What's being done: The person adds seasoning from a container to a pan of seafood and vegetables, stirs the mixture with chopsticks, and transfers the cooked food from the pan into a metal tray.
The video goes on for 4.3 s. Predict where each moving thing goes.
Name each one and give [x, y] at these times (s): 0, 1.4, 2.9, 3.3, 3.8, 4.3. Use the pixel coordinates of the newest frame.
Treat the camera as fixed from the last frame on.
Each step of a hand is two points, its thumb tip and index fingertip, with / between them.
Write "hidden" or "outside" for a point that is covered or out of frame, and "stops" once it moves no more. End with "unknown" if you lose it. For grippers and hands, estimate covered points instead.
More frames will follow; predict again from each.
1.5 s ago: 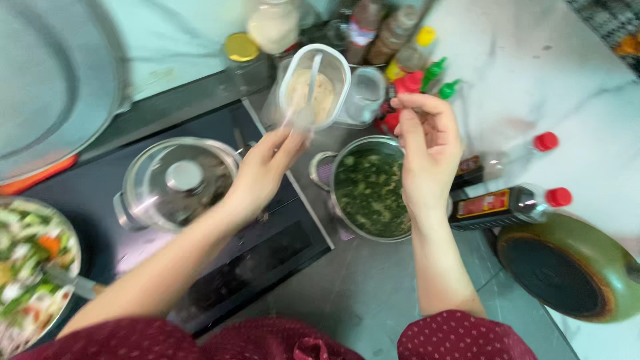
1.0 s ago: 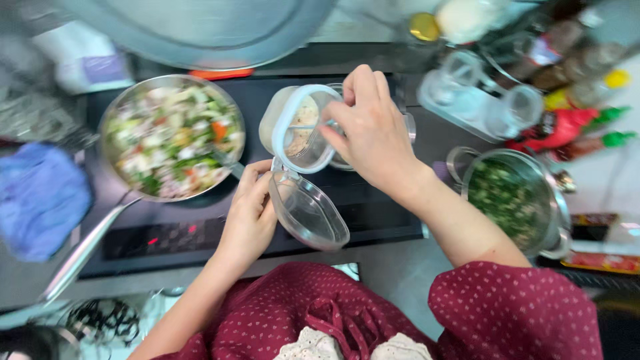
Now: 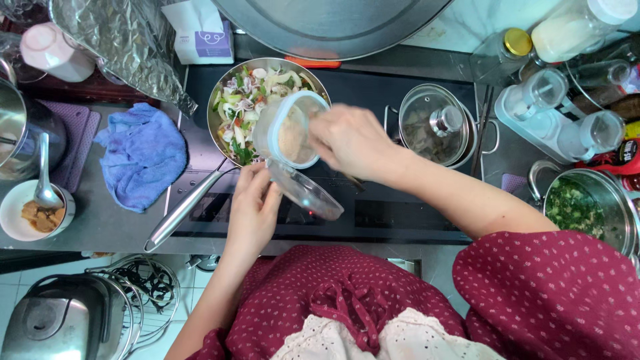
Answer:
clear seasoning container with hinged lid: [293, 130] [277, 128] [181, 133] [177, 127] [242, 120] [217, 123]
small light blue seasoning spoon: hidden [294, 125] [298, 45] [280, 43] [256, 125] [259, 103]
left hand: [279, 182]/[281, 168] [272, 183]/[272, 166] [193, 185]/[192, 179] [188, 180]/[186, 173] [244, 182]/[243, 168] [222, 183]/[219, 168]
right hand: [311, 142]/[323, 138] [298, 124]/[309, 130] [313, 51]/[316, 58] [296, 65]/[301, 66] [259, 133]/[269, 130] [273, 106]/[277, 107]

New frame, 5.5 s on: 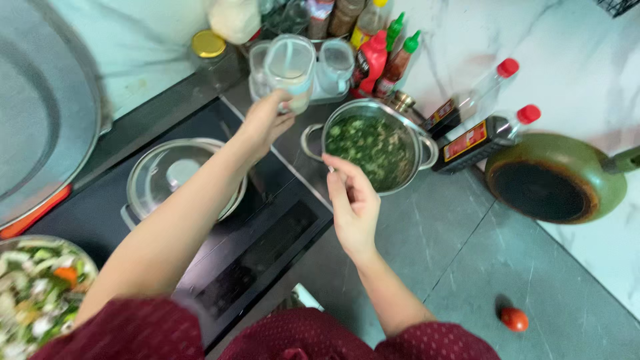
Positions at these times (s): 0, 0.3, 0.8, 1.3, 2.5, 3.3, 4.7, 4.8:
clear seasoning container with hinged lid: [289, 72] [292, 58] [203, 182] stops
metal chopsticks with wooden handles: [111, 322] [111, 322] [111, 322] [130, 276] [152, 250] outside outside [32, 350]
steel frying pan with long handle: [35, 295] [35, 295] [35, 295] [35, 295] [126, 279] [125, 276] [131, 275] [130, 273]
squid and vegetable stir-fry: [35, 298] [35, 298] [35, 298] [35, 298] [118, 286] [74, 313] [85, 315] [82, 314]
left hand: [286, 94]/[291, 96] [304, 75]/[303, 77] [266, 194]/[281, 178] outside outside outside outside outside
right hand: [331, 175]/[327, 158] [350, 158]/[344, 146] [257, 280]/[247, 270] [173, 235]/[167, 239] [206, 207]/[205, 207] [152, 351]/[140, 345] [128, 252]/[130, 251] [161, 256]/[163, 255]

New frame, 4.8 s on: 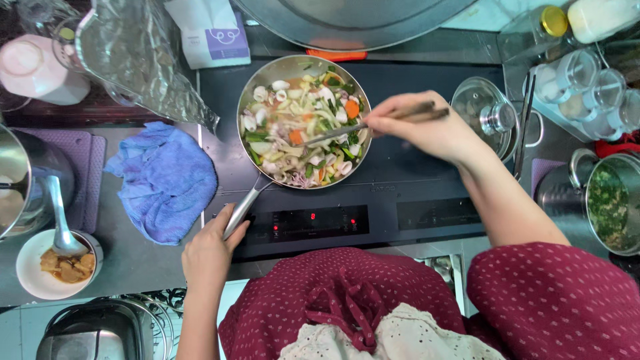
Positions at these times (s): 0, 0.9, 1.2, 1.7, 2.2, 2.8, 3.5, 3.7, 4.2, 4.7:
metal chopsticks with wooden handles: [372, 123] [423, 146] [369, 140] [377, 149] [283, 173] [392, 148] [389, 91] [358, 90] [375, 170] [352, 148]
right hand: [377, 124]/[372, 124] [414, 137]/[408, 137] [381, 129]/[373, 132] [383, 135]/[375, 140] [301, 202]/[297, 192] [396, 141]/[388, 136] [406, 82]/[399, 87] [375, 76]/[366, 80] [357, 167]/[351, 163] [353, 137]/[346, 136]

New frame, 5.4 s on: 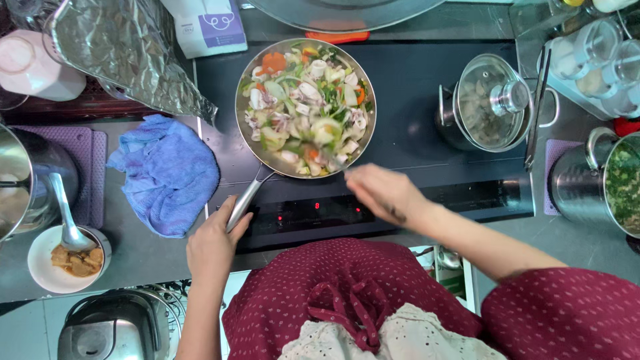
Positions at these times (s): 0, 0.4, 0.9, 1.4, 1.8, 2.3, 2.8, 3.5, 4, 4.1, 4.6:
metal chopsticks with wooden handles: [355, 180] [353, 151] [402, 134] [370, 130] [372, 165] [366, 125] [426, 130] [363, 131] [368, 89] [395, 81] [395, 64]
right hand: [353, 188]/[350, 179] [357, 151]/[352, 147] [392, 123]/[385, 125] [382, 113]/[376, 120] [373, 170]/[370, 164] [357, 124]/[359, 121] [418, 119]/[414, 123] [362, 134]/[362, 131] [372, 82]/[372, 88] [387, 68]/[388, 76] [401, 55]/[400, 64]

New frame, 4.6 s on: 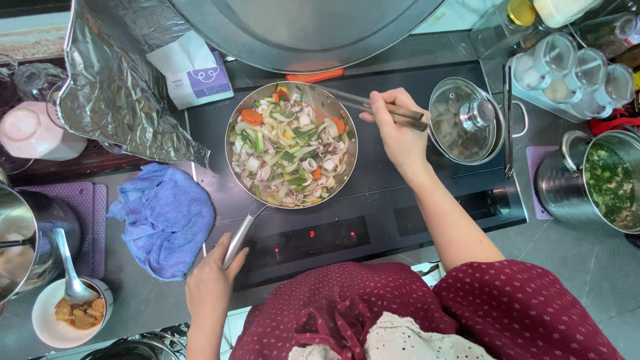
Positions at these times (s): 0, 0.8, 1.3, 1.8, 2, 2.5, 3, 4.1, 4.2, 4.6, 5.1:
metal chopsticks with wooden handles: [370, 105] [342, 119] [295, 205] [405, 165] [375, 150] [349, 181] [346, 186] [330, 184] [319, 202] [341, 181] [312, 176]
left hand: [245, 252]/[227, 234] [247, 252]/[231, 237] [246, 252]/[231, 235] [246, 252]/[230, 235] [246, 252]/[230, 234] [247, 252]/[229, 235] [248, 252]/[231, 235] [263, 265]/[277, 243] [266, 264]/[277, 242] [273, 269]/[285, 241] [239, 252]/[222, 229]
right hand: [374, 98]/[375, 105] [335, 117]/[338, 121] [297, 218]/[294, 210] [409, 156]/[408, 160] [387, 145]/[384, 147] [355, 181]/[356, 183] [352, 194]/[349, 189] [339, 180]/[339, 181] [323, 198]/[322, 198] [336, 178]/[334, 176] [301, 171]/[299, 170]

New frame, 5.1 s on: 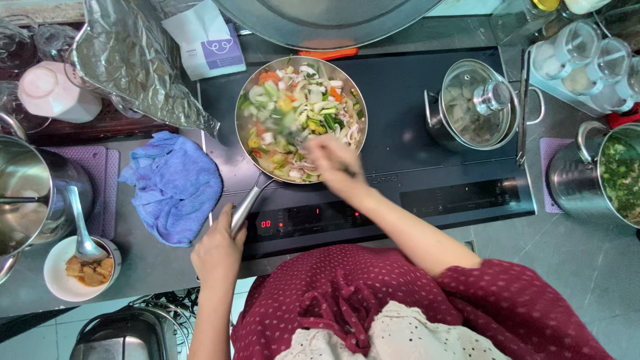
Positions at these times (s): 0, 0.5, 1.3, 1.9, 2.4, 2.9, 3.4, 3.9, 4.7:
metal chopsticks with wooden handles: [320, 153] [360, 78] [413, 140] [352, 155] [334, 186] [410, 155] [362, 129] [315, 133] [333, 144]
left hand: [245, 228]/[229, 205] [245, 235]/[231, 209] [245, 235]/[232, 210] [243, 236]/[232, 209] [243, 240]/[231, 208] [243, 235]/[231, 207] [245, 240]/[231, 208] stops
right hand: [310, 148]/[307, 147] [373, 64]/[370, 68] [415, 130]/[413, 133] [351, 157]/[349, 152] [329, 195]/[326, 188] [412, 146]/[414, 152] [371, 122]/[370, 128] [307, 125]/[312, 130] [323, 146]/[325, 145]

